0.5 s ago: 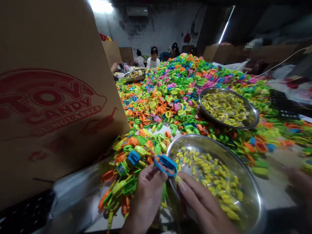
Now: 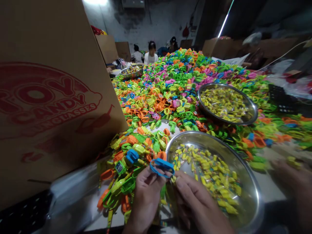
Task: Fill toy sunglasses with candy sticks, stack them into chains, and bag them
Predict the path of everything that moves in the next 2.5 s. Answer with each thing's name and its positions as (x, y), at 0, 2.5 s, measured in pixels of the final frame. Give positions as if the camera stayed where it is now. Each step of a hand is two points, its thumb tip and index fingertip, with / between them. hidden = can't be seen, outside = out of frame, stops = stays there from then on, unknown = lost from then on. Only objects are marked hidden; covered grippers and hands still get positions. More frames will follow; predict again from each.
blue toy sunglasses: (162, 168) (134, 127)
left hand: (164, 178)/(161, 175) (143, 126)/(144, 129)
right hand: (174, 180)/(168, 191) (203, 186)/(187, 177)

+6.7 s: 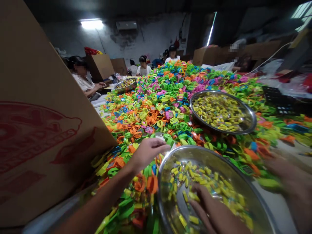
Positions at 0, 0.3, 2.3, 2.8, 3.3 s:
green toy sunglasses: (168, 140) (151, 205) hidden hidden hidden
yellow-green toy sunglasses: hidden hidden (146, 139) (144, 137) (144, 196)
left hand: (172, 147)/(170, 150) (153, 215)/(153, 200) (144, 138)/(140, 142) (149, 135)/(144, 137) (145, 213)/(146, 216)

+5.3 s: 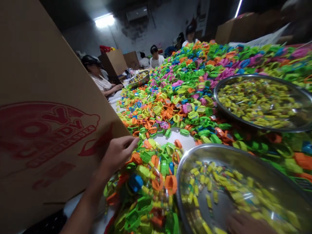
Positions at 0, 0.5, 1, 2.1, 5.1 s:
green toy sunglasses: (168, 133) (168, 130) (179, 154) outside hidden
left hand: (140, 139)/(138, 146) (175, 129)/(170, 131) (180, 164)/(174, 165) outside (126, 162)/(129, 165)

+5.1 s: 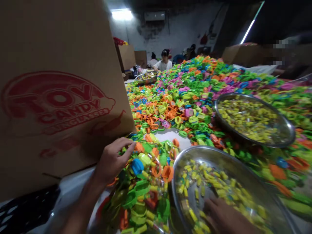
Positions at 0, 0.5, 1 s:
green toy sunglasses: (183, 134) (187, 133) (190, 133)
left hand: (136, 145)/(137, 148) (188, 135)/(186, 135) (193, 140)/(189, 140)

